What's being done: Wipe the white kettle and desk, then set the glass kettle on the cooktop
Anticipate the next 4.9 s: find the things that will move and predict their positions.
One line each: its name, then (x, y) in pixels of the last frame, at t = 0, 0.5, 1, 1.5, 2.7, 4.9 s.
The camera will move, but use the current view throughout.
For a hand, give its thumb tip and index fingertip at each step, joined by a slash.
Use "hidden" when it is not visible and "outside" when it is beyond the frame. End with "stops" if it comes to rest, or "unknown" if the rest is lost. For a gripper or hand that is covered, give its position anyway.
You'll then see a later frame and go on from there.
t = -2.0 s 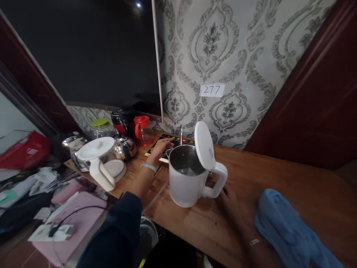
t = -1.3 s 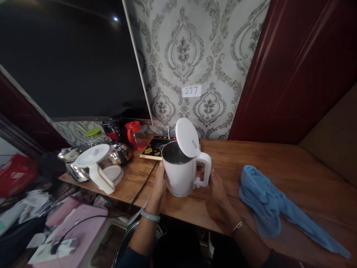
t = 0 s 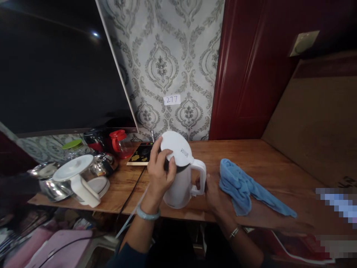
white electric kettle: (178, 177) (178, 175) (178, 176) (179, 177) (171, 173) (174, 171)
blue cloth: (243, 186) (243, 186) (243, 186) (243, 186) (243, 186) (175, 212)
left hand: (172, 160)/(173, 152) (165, 165)/(168, 158) (164, 172)/(167, 162) (164, 174)/(166, 164) (162, 179)/(158, 166) (185, 207)/(182, 200)
right hand: (208, 173)/(197, 184) (208, 173)/(198, 185) (208, 174)/(198, 185) (208, 174)/(198, 185) (193, 200)/(187, 188) (164, 250)/(157, 261)

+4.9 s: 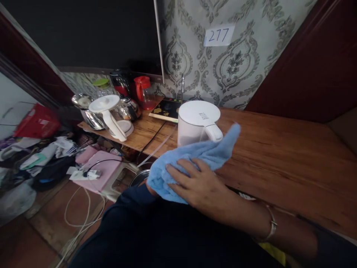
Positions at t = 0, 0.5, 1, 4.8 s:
white electric kettle: (197, 127) (195, 128) (193, 126) (201, 133)
blue cloth: (187, 162) (298, 119) (230, 127) (180, 142)
left hand: (200, 161)/(197, 155) (228, 141)/(222, 145) (225, 140)/(217, 148) (181, 129)/(180, 126)
right hand: (177, 184)/(169, 189) (292, 130)/(307, 93) (215, 135)/(209, 135) (220, 139)/(219, 141)

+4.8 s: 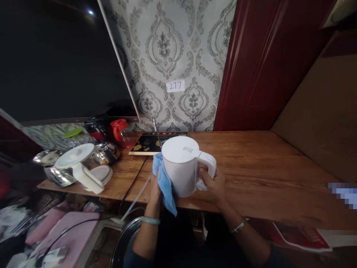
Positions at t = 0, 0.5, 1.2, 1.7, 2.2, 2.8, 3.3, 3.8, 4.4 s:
white electric kettle: (182, 165) (195, 160) (184, 157) (183, 164) (183, 162) (183, 160) (184, 160) (182, 159) (182, 158)
blue cloth: (163, 181) (175, 163) (167, 175) (164, 181) (179, 190) (187, 200) (231, 215) (213, 159) (214, 178)
left hand: (163, 165)/(162, 161) (179, 155)/(168, 135) unknown
right hand: (199, 168)/(200, 169) (199, 167)/(199, 167) (200, 167)/(200, 166) (200, 168)/(201, 167) (199, 169)/(199, 169) (195, 187)/(195, 175) (227, 221)/(231, 204) (213, 167)/(212, 159) (216, 184)/(207, 169)

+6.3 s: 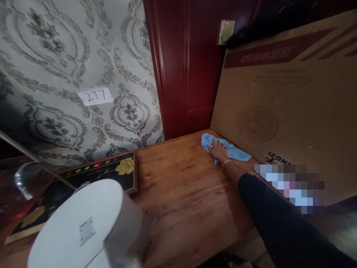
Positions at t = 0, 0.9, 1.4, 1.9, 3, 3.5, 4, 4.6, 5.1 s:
blue cloth: (223, 147) (174, 146) (158, 155) (192, 154) (194, 216) (239, 190) (192, 227) outside outside
right hand: (208, 146)/(212, 140) (162, 151)/(164, 143) (148, 164)/(149, 156) (182, 161)/(182, 153) (187, 242)/(183, 219) (220, 191)/(222, 179) (195, 255)/(178, 233) outside outside/(155, 260)

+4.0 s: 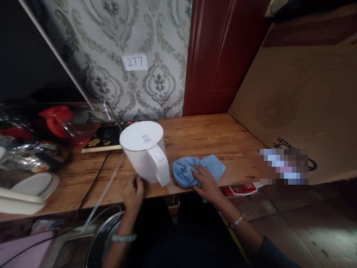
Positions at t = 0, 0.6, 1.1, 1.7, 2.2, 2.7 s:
white electric kettle: (145, 153) (145, 153) (145, 153) (149, 151) (178, 144) (208, 126)
blue cloth: (195, 170) (167, 209) (129, 214) (127, 200) (159, 180) (165, 164)
left hand: (139, 177)/(140, 180) (153, 205)/(160, 193) (109, 203)/(111, 198) (116, 197)/(110, 181) (148, 173)/(141, 166) (157, 162)/(151, 156)
right hand: (195, 184)/(185, 172) (180, 216)/(162, 198) (178, 177)/(176, 167) (160, 159)/(164, 163) (200, 142)/(198, 147) (226, 121)/(223, 124)

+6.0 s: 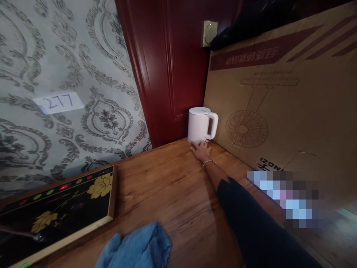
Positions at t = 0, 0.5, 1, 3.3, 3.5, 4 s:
blue cloth: hidden hidden outside (180, 199) (175, 207) (179, 241)
right hand: (191, 147)/(192, 143) (193, 159)/(195, 154) unknown

